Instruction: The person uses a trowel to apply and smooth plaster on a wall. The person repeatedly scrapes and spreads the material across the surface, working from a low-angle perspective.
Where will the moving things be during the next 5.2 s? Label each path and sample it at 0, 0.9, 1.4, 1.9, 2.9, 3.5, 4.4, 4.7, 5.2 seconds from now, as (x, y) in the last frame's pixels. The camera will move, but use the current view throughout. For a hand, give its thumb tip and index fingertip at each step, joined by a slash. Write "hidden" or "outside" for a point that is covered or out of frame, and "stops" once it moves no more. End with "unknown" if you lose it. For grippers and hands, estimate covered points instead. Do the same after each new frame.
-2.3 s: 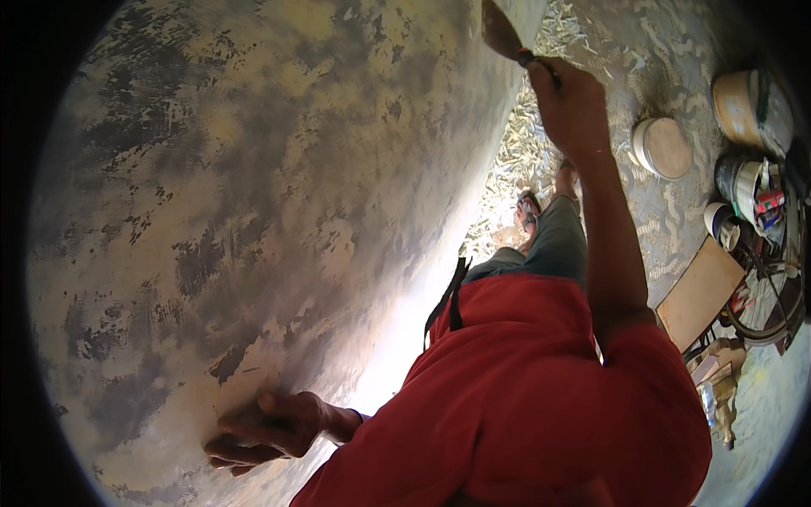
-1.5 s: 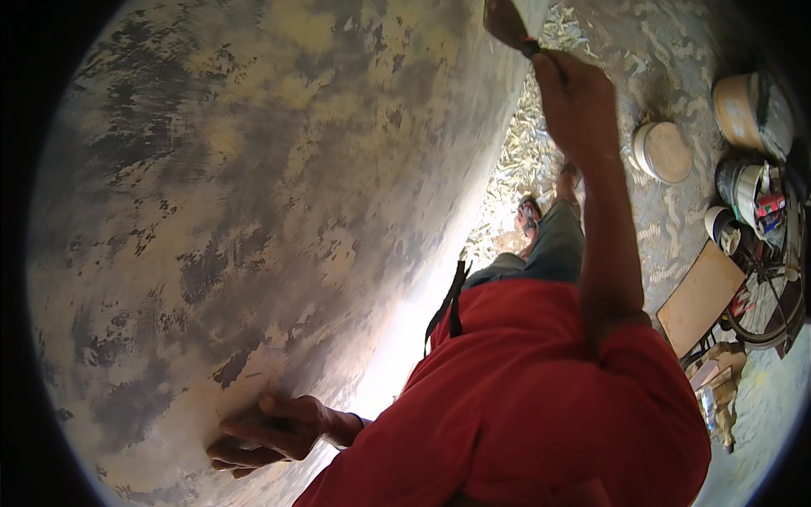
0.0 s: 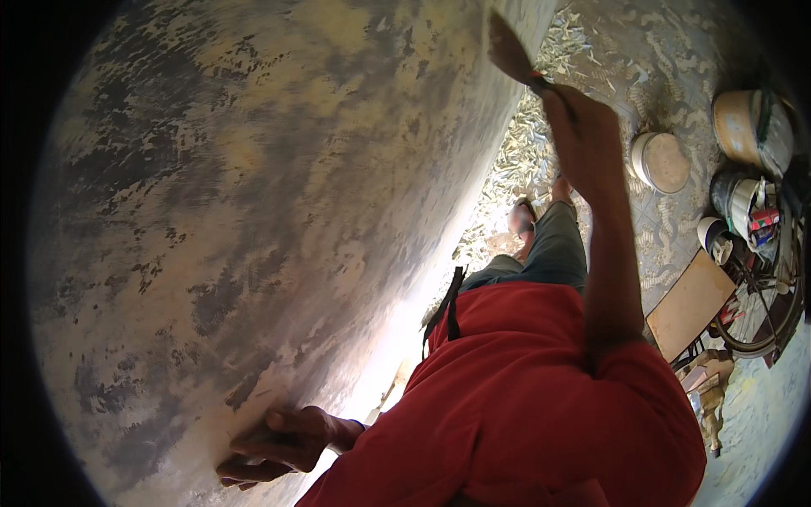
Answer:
metal scraper with black and red handle: (528, 76) (530, 73) (542, 65) (543, 74) (557, 56) (560, 34) (561, 49) (550, 49) (541, 37)
left hand: (267, 417)/(228, 440) (263, 408)/(220, 431) (261, 408)/(222, 432) (265, 412)/(226, 435) (266, 413)/(226, 437) (237, 420)/(196, 457) (241, 415)/(202, 449) stops
right hand: (544, 89)/(545, 95) (544, 94)/(543, 102) (552, 83)/(552, 87) (556, 93)/(553, 101) (580, 83)/(567, 63) (584, 50)/(572, 47) (575, 59)/(565, 59) (572, 56)/(563, 58) (560, 44)/(554, 44)

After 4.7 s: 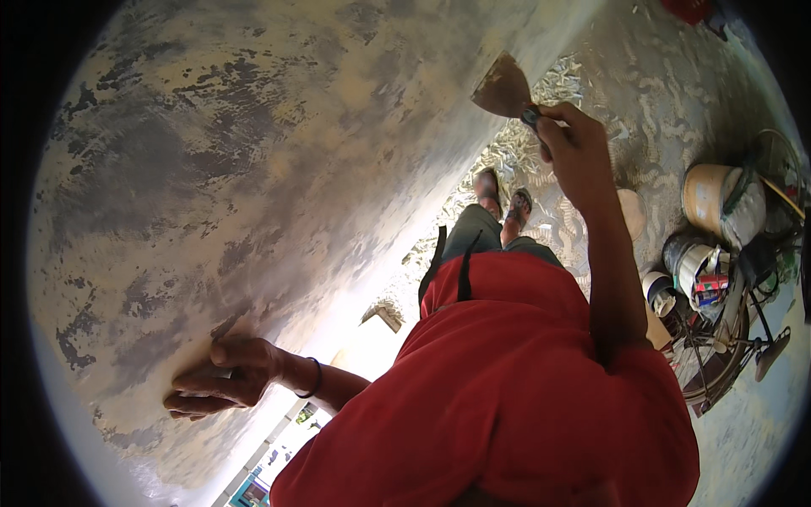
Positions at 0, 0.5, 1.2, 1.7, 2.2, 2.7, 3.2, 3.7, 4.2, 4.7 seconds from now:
metal scraper with black and red handle: (523, 109) (520, 97) (528, 98) (506, 99) (517, 105) (524, 103) (500, 107) (515, 110) (520, 116) (504, 110)
right hand: (539, 119)/(532, 118) (533, 106)/(530, 104) (543, 109)/(538, 107) (522, 106)/(521, 103) (531, 110)/(528, 104) (532, 112)/(529, 112) (513, 115)/(512, 111) (529, 118)/(526, 113) (526, 126)/(524, 120) (508, 127)/(506, 117)

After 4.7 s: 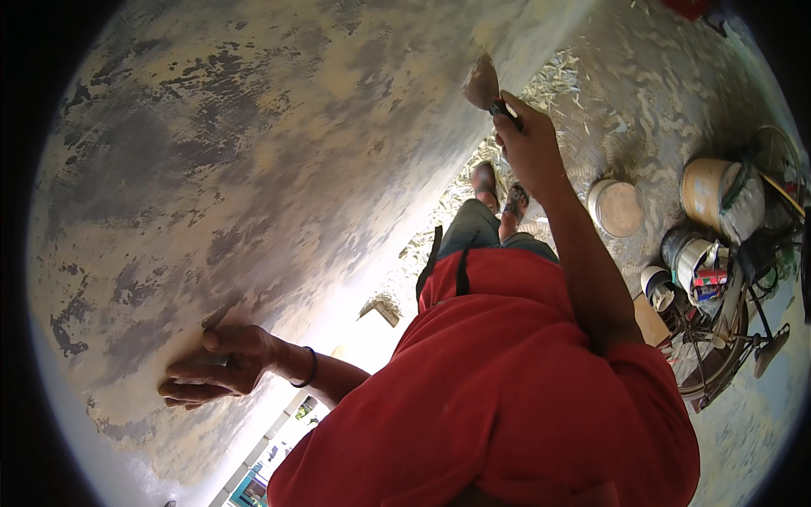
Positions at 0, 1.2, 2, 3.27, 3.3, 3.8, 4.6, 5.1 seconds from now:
metal scraper with black and red handle: (493, 101) (509, 92) (512, 94) (520, 96) (514, 94) (504, 79) (512, 74) (520, 69)
right hand: (497, 118)/(496, 109) (525, 100)/(522, 99) (527, 108)/(523, 101) (526, 103)/(523, 99) (522, 101)/(519, 96) (520, 84)/(517, 82) (527, 72)/(523, 76) (534, 71)/(528, 74)

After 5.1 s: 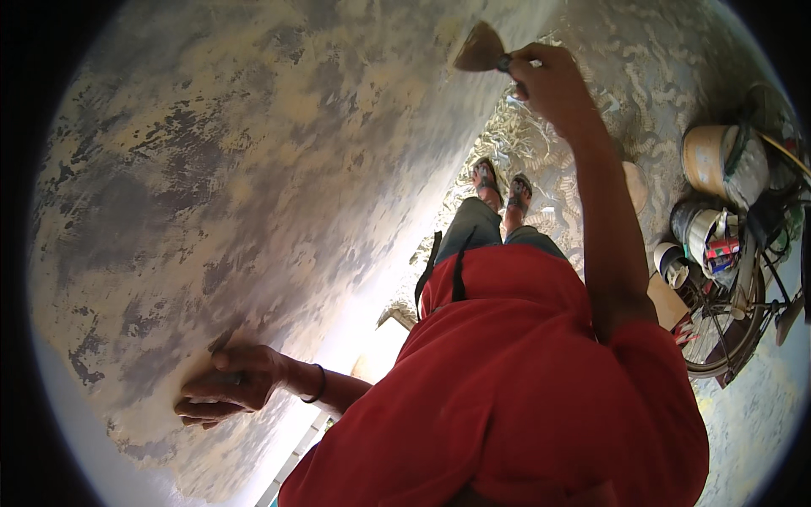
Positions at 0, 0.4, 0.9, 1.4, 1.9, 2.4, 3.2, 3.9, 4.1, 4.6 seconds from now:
metal scraper with black and red handle: (499, 60) (498, 91) (508, 65) (509, 71) (482, 136) (462, 115) (442, 150) (453, 126) (448, 139) (389, 224)
left hand: (213, 353)/(178, 383) (213, 355)/(180, 383) (208, 349)/(181, 385) (213, 350)/(184, 381) (215, 346)/(179, 382) (216, 347)/(181, 384) (219, 350)/(175, 390) (226, 343)/(179, 372) (248, 336)/(204, 354) (255, 374)/(222, 399)
right hand: (513, 59)/(508, 64) (503, 89)/(504, 93) (519, 74)/(514, 75) (513, 84)/(507, 83) (484, 157)/(487, 144) (454, 147)/(461, 118) (447, 178)/(454, 137) (443, 152)/(455, 122) (444, 161)/(451, 136) (395, 238)/(400, 205)

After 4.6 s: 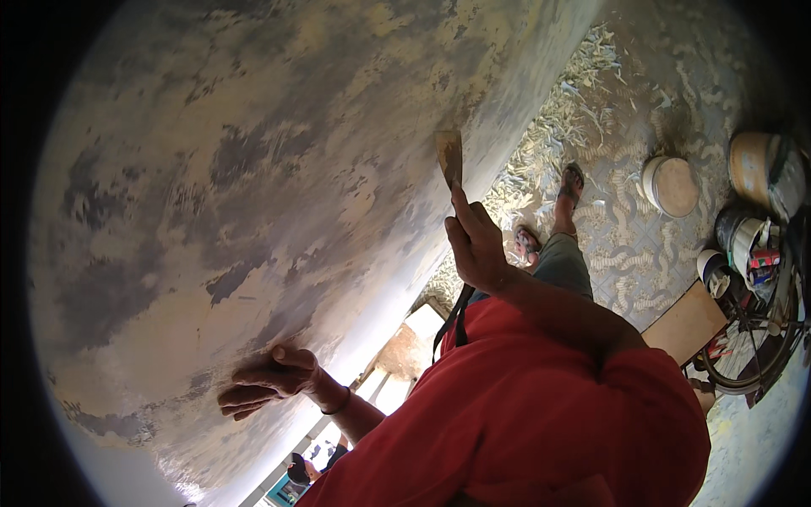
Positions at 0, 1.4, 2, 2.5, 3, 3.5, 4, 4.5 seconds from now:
metal scraper with black and red handle: (454, 181) (247, 180) (98, 158) (223, 291) (428, 286) (429, 254) (417, 253) (415, 246)
left hand: (275, 347)/(230, 375) (386, 339)/(386, 341) (400, 329)/(397, 329) (399, 333)/(386, 328) (446, 299)/(437, 271) (442, 258)/(436, 246) (434, 243)/(425, 244) (432, 248)/(421, 249)
right hand: (458, 199)/(468, 159) (302, 263)/(285, 173) (220, 239)/(150, 135) (302, 310)/(236, 293) (478, 305)/(446, 289) (180, 181)/(173, 10) unknown

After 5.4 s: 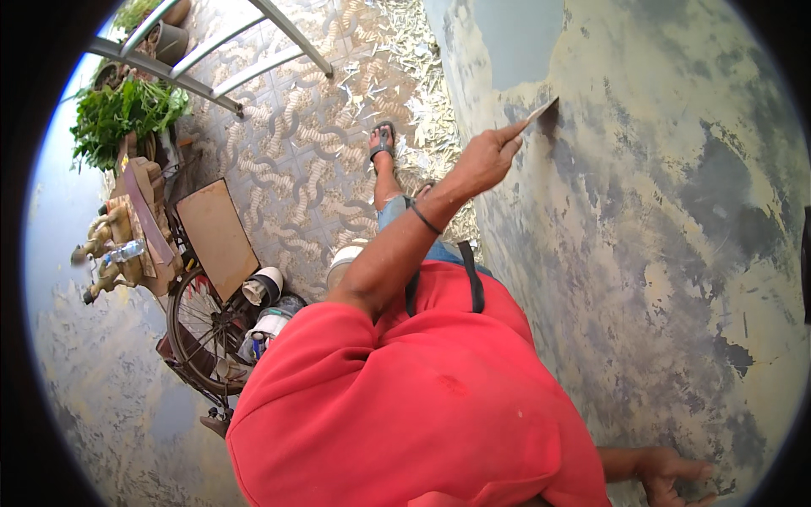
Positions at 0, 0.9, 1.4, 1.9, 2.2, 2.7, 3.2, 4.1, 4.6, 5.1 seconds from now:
metal scraper with black and red handle: (530, 119) (516, 103) (523, 103) (523, 99) (517, 70) (526, 77) (510, 122) (541, 113) (525, 71) (537, 105)
left hand: (519, 137)/(525, 118) (510, 126)/(513, 111) (516, 125)/(518, 110) (515, 119)/(516, 105) (515, 102)/(515, 90) (517, 102)/(515, 88) (503, 138)/(501, 122) (534, 135)/(534, 116) (530, 100)/(527, 86) (532, 124)/(532, 110)
right hand: (714, 464)/(715, 503) (712, 464)/(713, 502) (715, 463)/(714, 506) (717, 457)/(716, 502) (716, 465)/(708, 488) (713, 462)/(714, 503) (712, 462)/outside (711, 467)/(712, 506) (711, 462)/outside (708, 465)/(703, 500)

